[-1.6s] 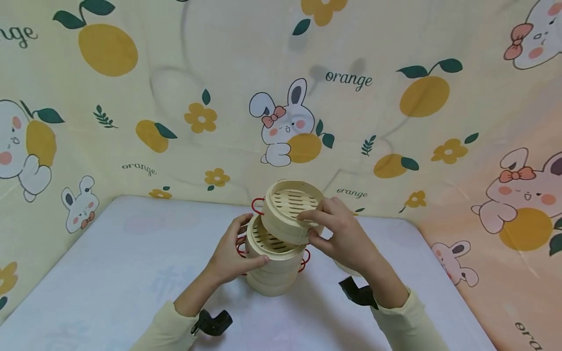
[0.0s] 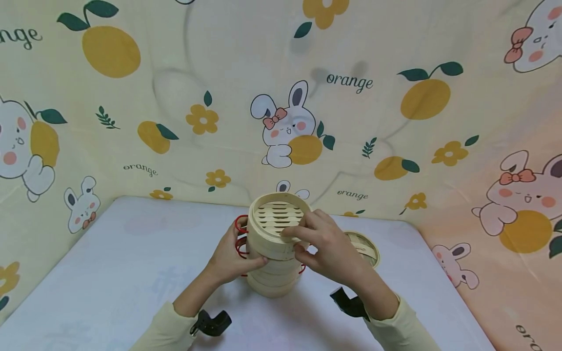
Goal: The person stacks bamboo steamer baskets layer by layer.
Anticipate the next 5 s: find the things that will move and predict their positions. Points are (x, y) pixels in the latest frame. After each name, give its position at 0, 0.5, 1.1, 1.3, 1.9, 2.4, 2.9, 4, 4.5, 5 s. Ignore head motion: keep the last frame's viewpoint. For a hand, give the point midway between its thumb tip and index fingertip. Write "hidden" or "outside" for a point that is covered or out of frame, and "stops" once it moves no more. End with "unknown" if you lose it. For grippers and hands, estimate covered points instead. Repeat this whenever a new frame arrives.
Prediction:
left hand: (267, 238) (267, 238) (259, 227) (257, 223) (258, 218) (263, 217) stops
right hand: (297, 241) (296, 243) (298, 239) (309, 230) (335, 226) (341, 235) (342, 243) (348, 261) stops

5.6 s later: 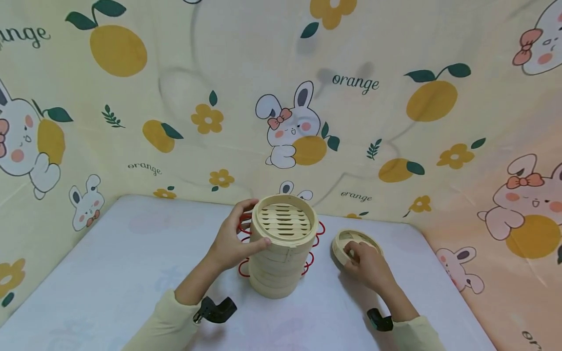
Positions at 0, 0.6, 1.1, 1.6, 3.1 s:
round bamboo steamer lid: (356, 252) (350, 238) (346, 227) (346, 210) (292, 204)
right hand: (352, 258) (350, 249) (347, 239) (351, 224) (304, 228)

